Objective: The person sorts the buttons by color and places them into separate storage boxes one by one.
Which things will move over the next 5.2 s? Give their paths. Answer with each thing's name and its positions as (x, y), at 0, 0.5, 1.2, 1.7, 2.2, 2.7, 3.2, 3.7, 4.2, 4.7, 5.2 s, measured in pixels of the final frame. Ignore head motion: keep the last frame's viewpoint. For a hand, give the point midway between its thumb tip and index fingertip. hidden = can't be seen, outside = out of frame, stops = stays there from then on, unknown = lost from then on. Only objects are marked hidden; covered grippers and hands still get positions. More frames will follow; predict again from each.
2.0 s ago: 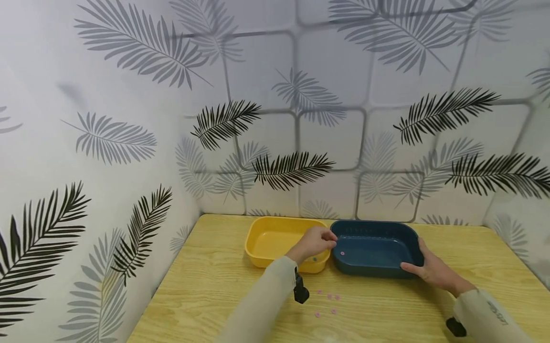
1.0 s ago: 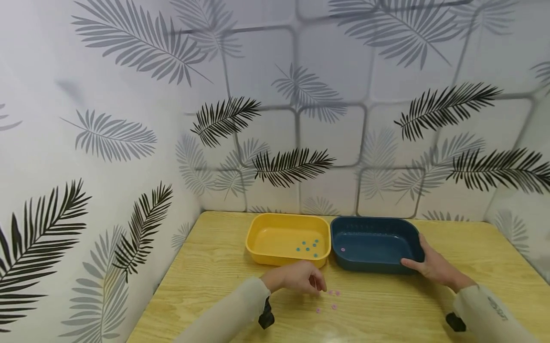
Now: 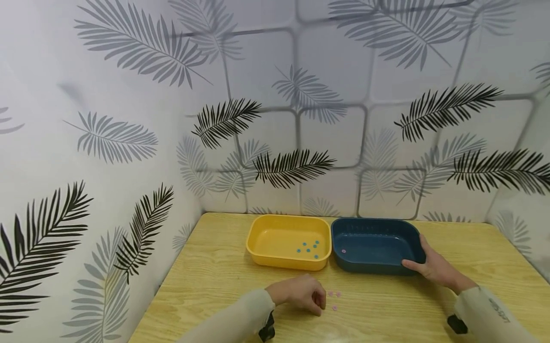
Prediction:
small pink button: hidden hidden hidden (326, 300) (332, 289) (338, 276) (342, 262) (344, 251) (347, 250) stops
left hand: (319, 300) (318, 299) (318, 299) (322, 290) (330, 279) (336, 267) (340, 256) (339, 244) (344, 244) stops

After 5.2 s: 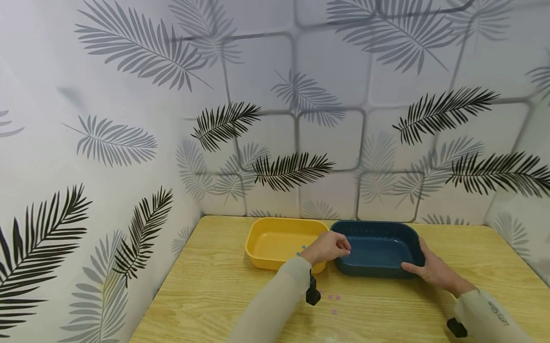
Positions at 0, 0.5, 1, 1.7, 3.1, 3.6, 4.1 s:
left hand: (345, 247) (344, 245) (340, 249) (327, 277) (319, 285) stops

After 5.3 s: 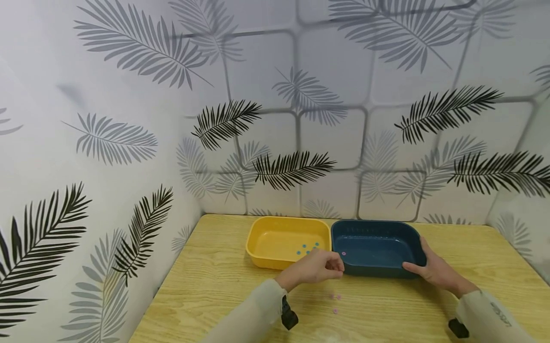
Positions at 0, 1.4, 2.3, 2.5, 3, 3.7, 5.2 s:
small pink button: (342, 273) (345, 243) (353, 247) (355, 247) (356, 247) (351, 260) (351, 260)
left hand: (339, 267) (342, 238) (350, 241) (351, 241) (352, 240) (347, 243) (328, 287)

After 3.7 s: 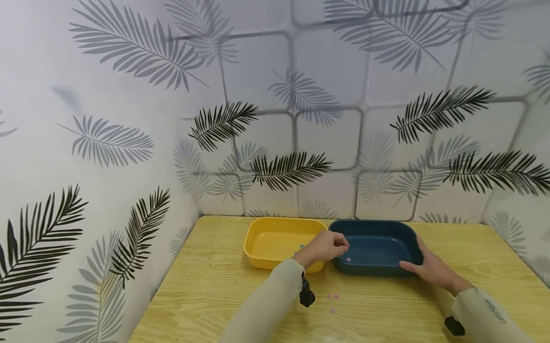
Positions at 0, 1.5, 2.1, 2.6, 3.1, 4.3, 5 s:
small pink button: (328, 296) (328, 296) (330, 297) (330, 297) (328, 292) (337, 286) (343, 270)
left hand: (344, 243) (326, 287) (327, 288) (326, 288) (325, 283) (334, 277) (341, 262)

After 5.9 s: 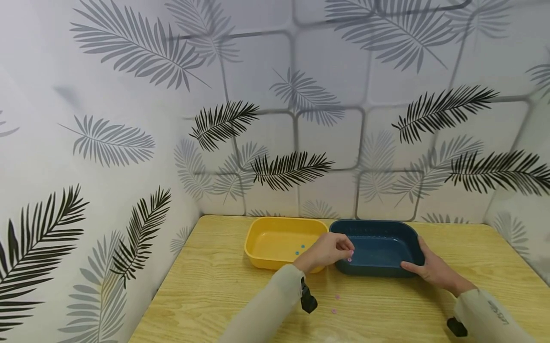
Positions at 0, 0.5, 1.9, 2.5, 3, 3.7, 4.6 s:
small pink button: (352, 252) (356, 251) (363, 251) (364, 250) (362, 262) stops
left hand: (349, 247) (352, 244) (359, 245) (360, 244) (356, 243) (345, 269) (334, 299)

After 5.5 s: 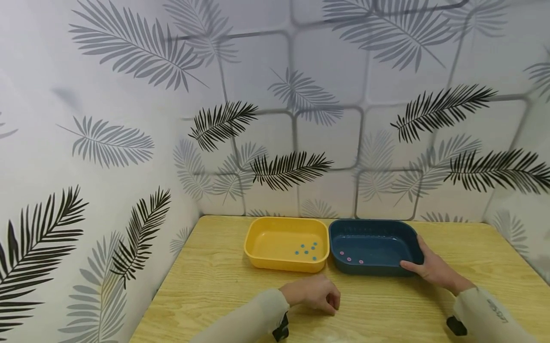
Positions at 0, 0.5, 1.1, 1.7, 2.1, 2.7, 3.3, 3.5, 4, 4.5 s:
small pink button: (334, 312) hidden hidden hidden (335, 303) (338, 290) (346, 264) (347, 258) (343, 246) (344, 242)
left hand: (332, 301) (331, 300) (331, 300) (330, 300) (332, 293) (335, 280) (342, 257) (344, 251) (341, 240) (341, 236)

